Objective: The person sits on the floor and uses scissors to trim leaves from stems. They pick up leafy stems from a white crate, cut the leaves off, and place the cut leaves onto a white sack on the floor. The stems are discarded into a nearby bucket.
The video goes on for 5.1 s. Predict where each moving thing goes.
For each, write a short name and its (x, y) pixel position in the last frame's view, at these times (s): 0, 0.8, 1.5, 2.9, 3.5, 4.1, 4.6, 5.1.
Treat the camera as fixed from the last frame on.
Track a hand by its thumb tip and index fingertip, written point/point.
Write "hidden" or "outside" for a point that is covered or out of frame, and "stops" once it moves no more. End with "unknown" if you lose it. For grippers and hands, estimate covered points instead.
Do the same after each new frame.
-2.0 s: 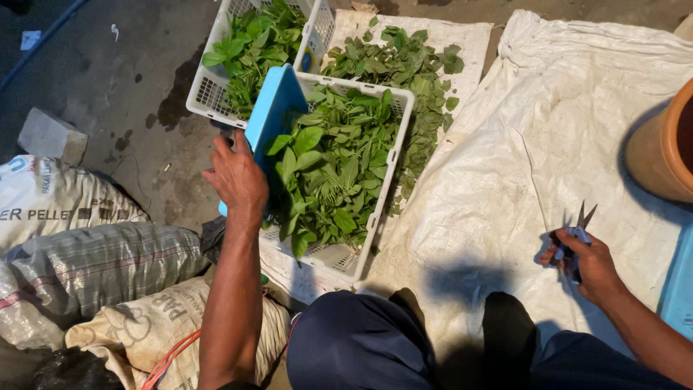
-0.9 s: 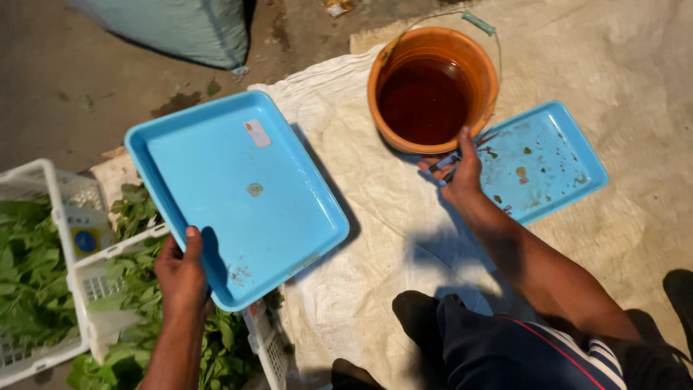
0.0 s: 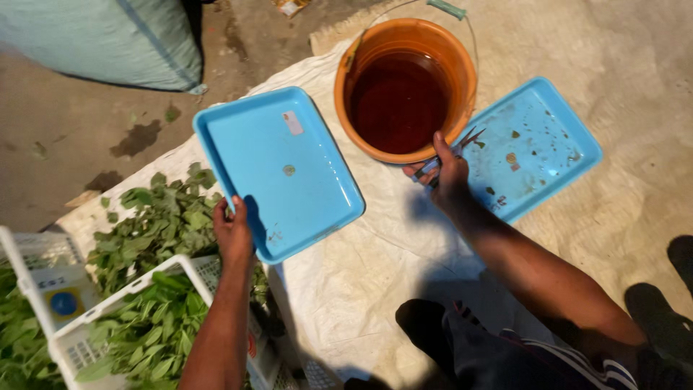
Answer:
clean blue tray with pink label: (279, 173) (425, 142) (564, 228) (505, 246) stops
blue-handled scissors: (446, 157) (527, 200) hidden (292, 252) (322, 243) (289, 260) (290, 250) (295, 245)
orange bucket: (405, 92) (397, 100) (391, 107) stops
dirt-speckled blue tray: (522, 152) (534, 134) (498, 147) stops
broad-leaved green sprig: hidden hidden hidden hidden (189, 320) (252, 271) (241, 266) (252, 275)
left hand: (237, 197)/(234, 198) (309, 178)/(310, 169) (389, 255)/(381, 238) (203, 295)/(201, 294) (192, 313)/(181, 303) (238, 272)/(230, 263) (242, 272)/(238, 263) (251, 272)/(256, 263)
right hand: (438, 136)/(429, 141) (505, 185)/(506, 187) (602, 245)/(605, 237) (304, 258)/(295, 254) (325, 251)/(319, 254) (285, 274)/(288, 268) (291, 262)/(294, 254) (296, 257)/(302, 248)

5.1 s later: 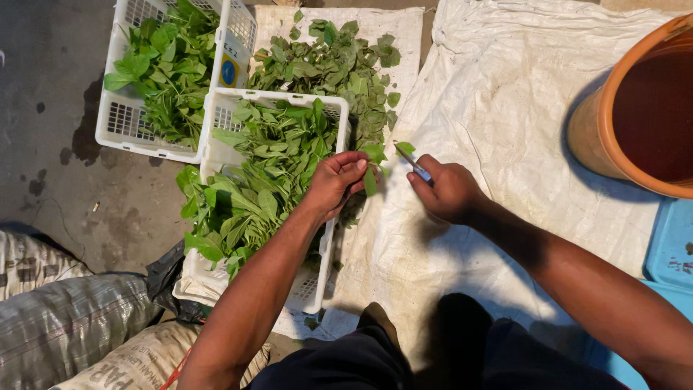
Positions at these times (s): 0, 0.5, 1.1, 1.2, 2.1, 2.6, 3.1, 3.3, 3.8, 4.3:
blue-handled scissors: (418, 170) (408, 174) (416, 176) (427, 174) (543, 171) (478, 186) (425, 191) (429, 189) (435, 185) (434, 183)
broad-leaved green sprig: (372, 165) (381, 164) (391, 161) (394, 175) hidden hidden outside stops
small green sprig: hidden hidden hidden hidden hidden (298, 144) (377, 152) (403, 158) (405, 162) (407, 172)
left hand: (362, 163)/(369, 159) (365, 166)/(372, 162) (377, 171)/(383, 178) (378, 174)/(384, 179) (354, 153)/(355, 146) (300, 150)/(300, 143) (364, 160)/(371, 147) (392, 163)/(399, 152) (393, 170)/(401, 161) (399, 179)/(403, 171)
right hand: (411, 180)/(419, 177) (403, 185)/(402, 176) (412, 185)/(421, 179) (415, 189)/(415, 183) (523, 163)/(515, 161) (457, 194)/(452, 191) (416, 199)/(413, 197) (419, 195)/(417, 196) (426, 190)/(431, 190) (428, 194)/(431, 191)

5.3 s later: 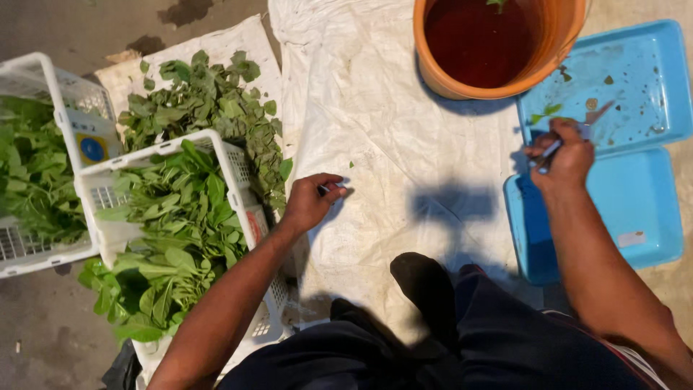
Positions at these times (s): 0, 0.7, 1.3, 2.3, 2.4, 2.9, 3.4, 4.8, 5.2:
blue-handled scissors: (563, 139) (408, 159) (382, 173) (347, 124) (348, 129) (348, 171) (336, 164) (336, 173) (369, 168)
long-leaved green sprig: hidden hidden (179, 160) (316, 154) (314, 158) (298, 155) (308, 161) (309, 171) (333, 178)
left hand: (345, 191)/(342, 179) (211, 173)/(198, 166) (173, 170)/(172, 165) (306, 177)/(300, 171) (306, 180)/(300, 173) (289, 171)/(278, 166) (302, 178)/(292, 172) (307, 189)/(301, 178) (324, 193)/(318, 181)
right hand: (559, 120)/(560, 119) (394, 170)/(390, 168) (371, 187)/(367, 186) (327, 148)/(321, 138) (331, 152)/(324, 140) (346, 183)/(345, 181) (333, 174)/(333, 160) (332, 186)/(332, 175) (359, 182)/(354, 179)

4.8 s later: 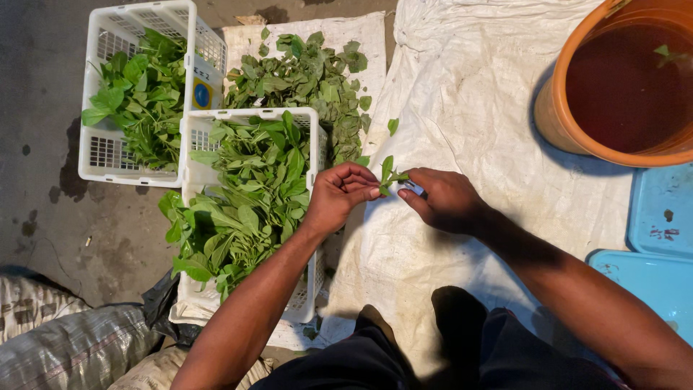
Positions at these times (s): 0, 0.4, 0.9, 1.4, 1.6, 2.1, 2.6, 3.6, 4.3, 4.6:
blue-handled scissors: (409, 184) (442, 189) (646, 223) (545, 194) (526, 195) (480, 194) (486, 214) (502, 174) (422, 217) (451, 228)
long-leaved green sprig: (390, 175) (406, 189) hidden hidden hidden hidden outside outside outside hidden
handful of leafy stems: hidden hidden hidden hidden hidden hidden (236, 152) (441, 170) (443, 185) (459, 208)
left hand: (376, 191)/(374, 178) (389, 199)/(387, 186) (361, 159)/(358, 157) (279, 149)/(269, 138) (262, 145)/(246, 144) (244, 151)/(220, 135) (255, 163)/(241, 150) (436, 205)/(440, 183) (382, 137)/(377, 122) (397, 135)/(396, 130)
right hand: (402, 195)/(405, 185) (428, 199)/(423, 195) (643, 193)/(636, 195) (530, 185)/(525, 184) (503, 195)/(500, 190) (460, 206)/(456, 199) (468, 223)/(464, 215) (479, 176)/(482, 170) (432, 237)/(417, 207) (458, 245)/(453, 229)

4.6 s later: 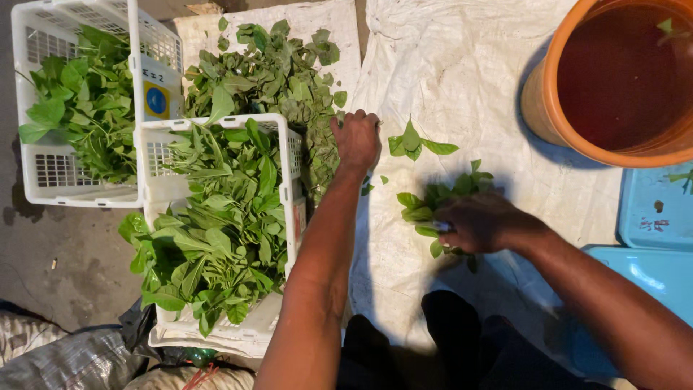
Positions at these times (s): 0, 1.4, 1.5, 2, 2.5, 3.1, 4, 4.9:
blue-handled scissors: (439, 225) (424, 124) (423, 130) (386, 158) (392, 145) (393, 148) (393, 148) (583, 160)
handful of leafy stems: (446, 206) (442, 225) stops
leafy green sprig: (371, 121) (383, 145) (373, 144) (359, 146) (354, 140) (358, 149) (361, 158) (639, 64)
left hand: (378, 128)/(377, 122) (384, 162)/(381, 153) (374, 160)/(371, 153) (352, 162)/(345, 155) (357, 161)/(350, 160) (351, 167)/(344, 161) (354, 172)/(349, 169) (448, 220)/(424, 217)
right hand: (447, 243)/(441, 226) (404, 140)/(404, 130) (406, 141)/(403, 134) (379, 169)/(389, 161) (388, 156)/(399, 144) (396, 160)/(398, 151) (406, 160)/(403, 144) (547, 145)/(554, 135)

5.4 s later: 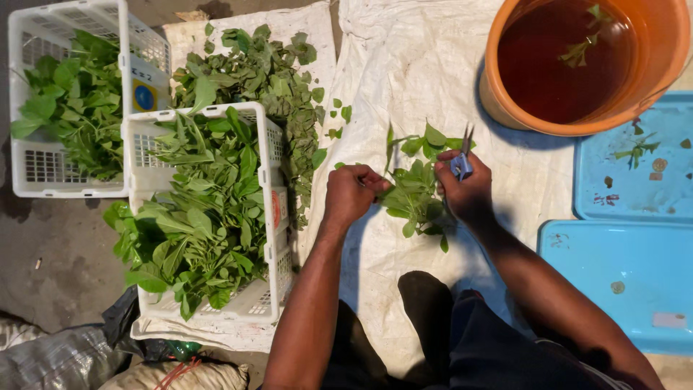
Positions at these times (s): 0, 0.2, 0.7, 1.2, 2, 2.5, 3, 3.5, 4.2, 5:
blue-handled scissors: (462, 163) (419, 171) (404, 139) (389, 164) (387, 164) (383, 150) (378, 139) (391, 123) (537, 133) (397, 144)
slender three-leaved sprig: (390, 157) (351, 126) (376, 130) (356, 131) (350, 133) (352, 137) (352, 132) (361, 144) (575, 70) (575, 70)
left hand: (387, 185)/(381, 185) (360, 164)/(354, 166) (371, 167)/(365, 170) (355, 167)/(349, 170) (344, 169)/(339, 171) (342, 167)/(338, 166) (346, 171)/(341, 167) (359, 174)/(355, 171) (411, 212)/(402, 211) (348, 155)/(342, 145)
right hand: (438, 166)/(440, 162) (407, 180)/(410, 178) (384, 149)/(384, 148) (387, 174)/(389, 164) (383, 176)/(388, 174) (378, 168)/(388, 168) (383, 154)/(371, 136) (376, 134)/(376, 140) (508, 124)/(511, 124) (389, 153)/(394, 151)

